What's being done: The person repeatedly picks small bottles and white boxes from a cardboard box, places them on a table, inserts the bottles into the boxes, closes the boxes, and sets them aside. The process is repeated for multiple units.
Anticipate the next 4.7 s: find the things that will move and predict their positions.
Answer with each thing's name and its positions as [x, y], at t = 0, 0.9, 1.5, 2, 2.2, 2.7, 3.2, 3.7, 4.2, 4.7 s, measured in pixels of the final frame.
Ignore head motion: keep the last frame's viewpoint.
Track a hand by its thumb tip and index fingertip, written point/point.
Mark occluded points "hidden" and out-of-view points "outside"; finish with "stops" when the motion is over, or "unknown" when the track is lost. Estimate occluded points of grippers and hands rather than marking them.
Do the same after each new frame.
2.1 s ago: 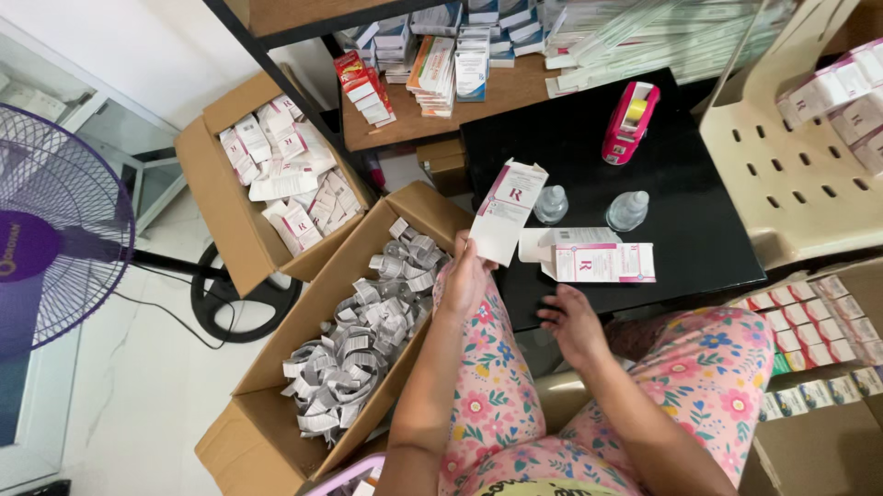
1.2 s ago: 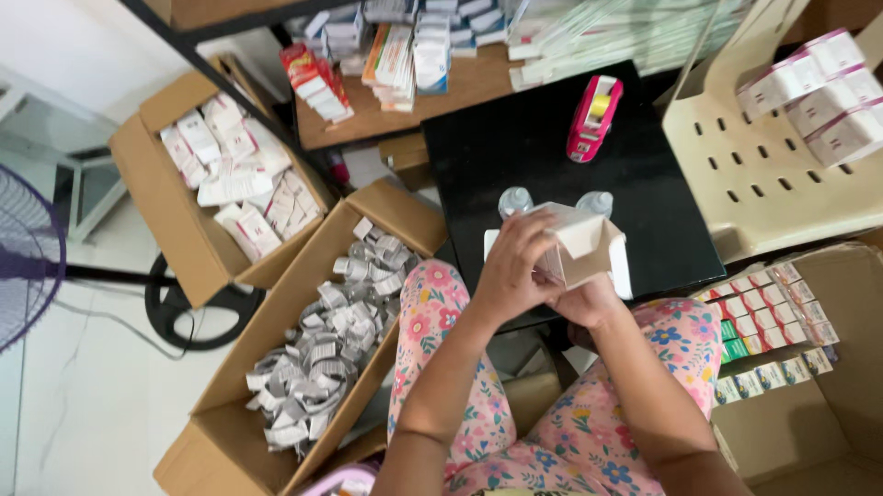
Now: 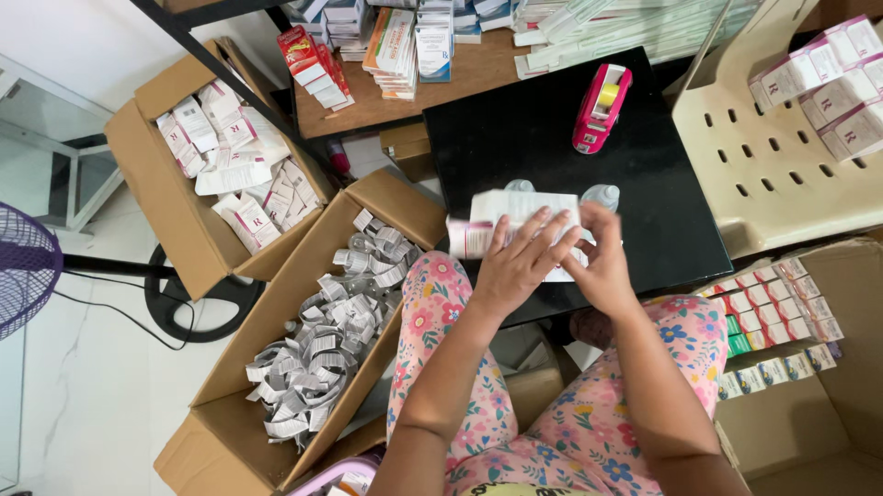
white and pink carton: [521, 220] [473, 158] [489, 170] stops
white and pink carton: [563, 267] [559, 257] [693, 189] [642, 208] [665, 210] stops
small clear plastic bottle: [519, 187] [519, 187] [519, 187] [519, 187] [519, 187] [519, 187] [536, 212] [555, 239] [547, 247] [556, 248]
folded paper leaflet strip: hidden hidden hidden hidden hidden [416, 266] [602, 235] [574, 224] [544, 259] [547, 259]
left hand: [557, 250]/[578, 226] [495, 189]/[442, 163] [509, 203]/[456, 166] [365, 236]/[357, 231] [386, 280]/[383, 278] [394, 264]/[402, 262] [541, 200]/[547, 185] [559, 255]/[553, 229] [543, 268]/[538, 223] [545, 268]/[532, 232]
right hand: [559, 250]/[590, 204] [555, 286]/[548, 237] [708, 217]/[742, 193] [621, 209]/[643, 189] [524, 239]/[527, 224] [446, 288]/[439, 253] [620, 239]/[621, 243] [592, 225]/[597, 232] [571, 248]/[566, 235] [552, 269]/[579, 228]

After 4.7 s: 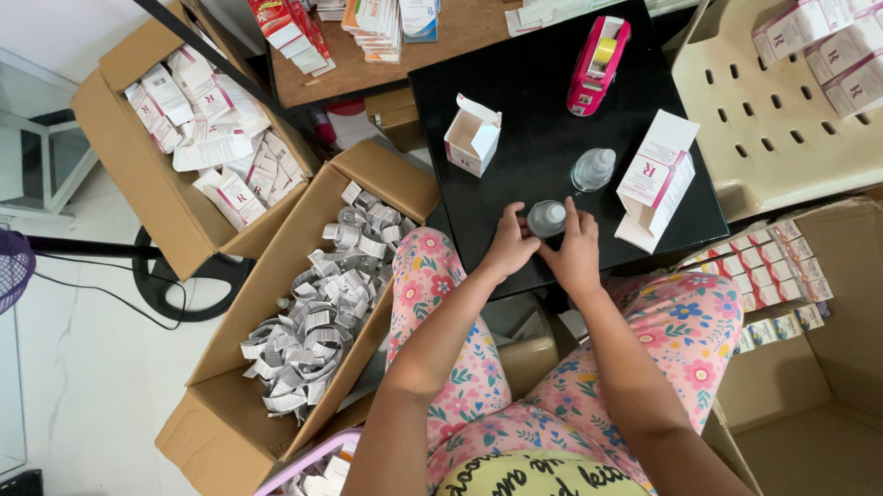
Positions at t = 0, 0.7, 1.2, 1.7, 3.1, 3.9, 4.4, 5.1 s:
white and pink carton: [472, 138] [476, 129] [536, 176] [543, 196] [535, 199] [535, 207] [545, 214] [559, 215]
small clear plastic bottle: [546, 219] [544, 227] [576, 170] [550, 203] [544, 214] [544, 211] [547, 213] [553, 217]
folded paper leaflet strip: [537, 230] [525, 233] [548, 175] [524, 210] [518, 218] [519, 217] hidden hidden
left hand: [535, 239]/[521, 203] [492, 160]/[466, 135] [518, 211]/[551, 207] [526, 222]/[526, 201] [525, 225]/[523, 174] [527, 230]/[523, 170] [530, 231]/[533, 177] [530, 236]/[538, 183]
right hand: [542, 241]/[570, 198] [535, 250]/[552, 209] [560, 201]/[574, 160] [558, 227]/[531, 187] [562, 230]/[532, 194] [556, 230]/[528, 190] [546, 223]/[541, 193] [544, 273]/[536, 236]

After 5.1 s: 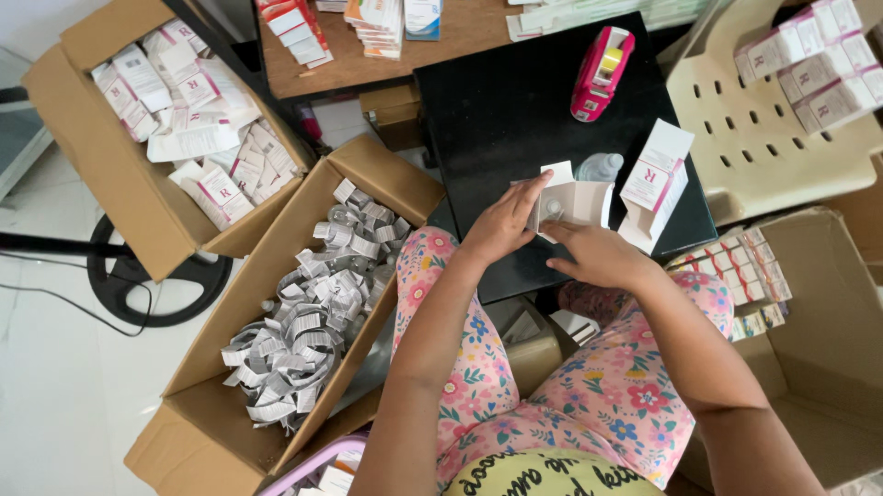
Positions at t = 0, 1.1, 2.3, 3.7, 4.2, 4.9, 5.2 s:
white and pink carton: [563, 207] [545, 180] [632, 132] [792, 73] stops
white and pink carton: [654, 183] [654, 183] [654, 183] [654, 183] [665, 167] [499, 155] [546, 178]
small clear plastic bottle: [555, 209] [537, 188] hidden hidden hidden hidden hidden
left hand: [533, 227]/[547, 173] [545, 205]/[511, 153] [601, 193]/[567, 137] [592, 175]/[570, 134] [599, 195]/[585, 158] [522, 185]/[469, 137] [537, 212]/[515, 158]
right hand: [550, 263]/[542, 227] [564, 206]/[570, 184] [641, 170]/[678, 142] [778, 117]/[831, 92] [640, 194]/[687, 140] [556, 201]/[568, 150] [549, 197]/[589, 156]

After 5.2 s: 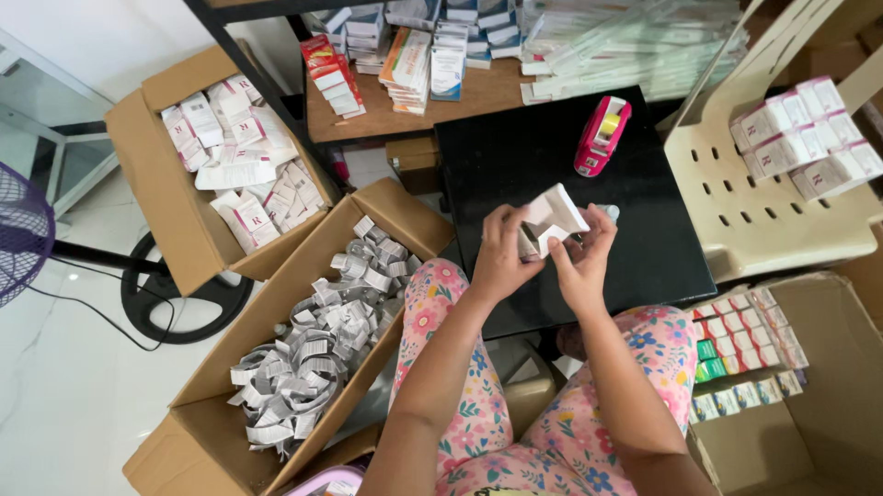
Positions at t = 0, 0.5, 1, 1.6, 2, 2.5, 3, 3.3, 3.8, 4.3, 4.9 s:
white and pink carton: [549, 225] [544, 237] [530, 237] [535, 227] [527, 215] stops
folded paper leaflet strip: hidden hidden hidden hidden hidden hidden [363, 303] [374, 288] [580, 232] [637, 201] [614, 242]
left hand: [542, 256]/[522, 205] [549, 267]/[542, 214] [548, 262]/[533, 208] [549, 250]/[510, 202] [540, 247]/[483, 195] [355, 301]/[349, 297] [363, 304]/[363, 299] [374, 280]/[376, 272] [544, 238]/[546, 222] [617, 237]/[582, 200] [606, 248]/[608, 196]
right hand: [552, 242]/[589, 208] [554, 243]/[559, 234] [545, 250]/[550, 230] [572, 239]/[564, 232] [590, 240]/[599, 230] [356, 303]/[355, 294] [367, 313]/[356, 293] [385, 301]/[374, 272] [625, 235]/[621, 224] [656, 223]/[661, 217] [641, 233]/[630, 217]

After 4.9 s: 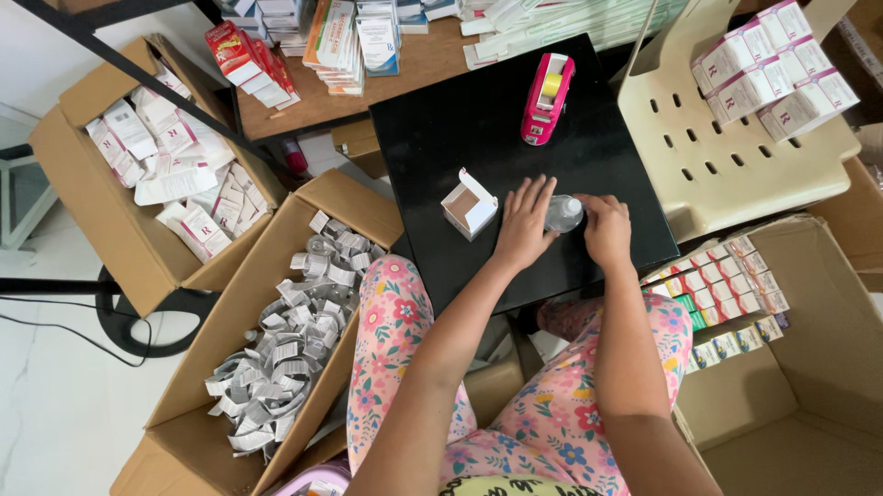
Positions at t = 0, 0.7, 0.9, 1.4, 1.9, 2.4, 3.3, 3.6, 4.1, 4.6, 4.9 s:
white and pink carton: [469, 205] [469, 205] [469, 205] [469, 210] [468, 210] [468, 210] [479, 205] [475, 217] [486, 213] [489, 221] [487, 222]
small clear plastic bottle: [563, 212] [560, 214] [559, 214] [560, 214] [555, 220] [550, 224] [490, 273] [466, 200] [478, 215] [464, 233] [463, 232]
folded paper leaflet strip: [563, 225] [549, 224] [546, 223] [547, 196] [546, 203] [539, 225] [476, 281] [449, 198] [470, 220] [458, 234] [457, 234]
left hand: [556, 232]/[550, 178] [548, 260]/[536, 220] [524, 278]/[530, 246] [471, 253]/[463, 230] [542, 248]/[539, 206] [537, 247]/[523, 214] [481, 236]/[459, 202] [484, 238]/[455, 202] [482, 237]/[466, 198] [491, 253]/[461, 198] [490, 253]/[460, 197]
right hand: [591, 212]/[578, 196] [553, 232]/[587, 199] [554, 233]/[586, 201] [532, 231]/[601, 199] [546, 236]/[567, 200] [539, 251]/[570, 199] [485, 304]/[485, 242] [454, 229]/[473, 176] [489, 239]/[479, 190] [486, 243]/[455, 212] [482, 250]/[455, 212]

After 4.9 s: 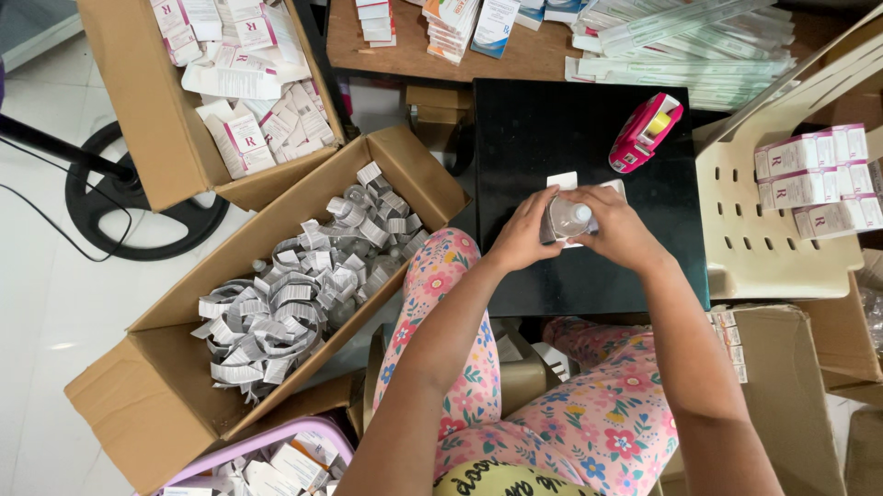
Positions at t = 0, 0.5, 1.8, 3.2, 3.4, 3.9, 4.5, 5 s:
white and pink carton: [560, 218] [563, 219] [579, 215] [566, 213] [566, 209] [671, 208] [863, 226] [863, 213]
left hand: [563, 247]/[555, 184] [563, 247]/[558, 185] [564, 251]/[563, 189] [570, 237]/[548, 180] [567, 232]/[547, 178] [656, 242]/[644, 181] [686, 249]/[680, 203] [681, 246]/[676, 201]
right hand: [571, 241]/[563, 195] [570, 240]/[566, 199] [592, 238]/[573, 220] [577, 223]/[584, 211] [565, 229]/[573, 220] [667, 231]/[699, 216] [833, 241]/[880, 229] [823, 223]/outside

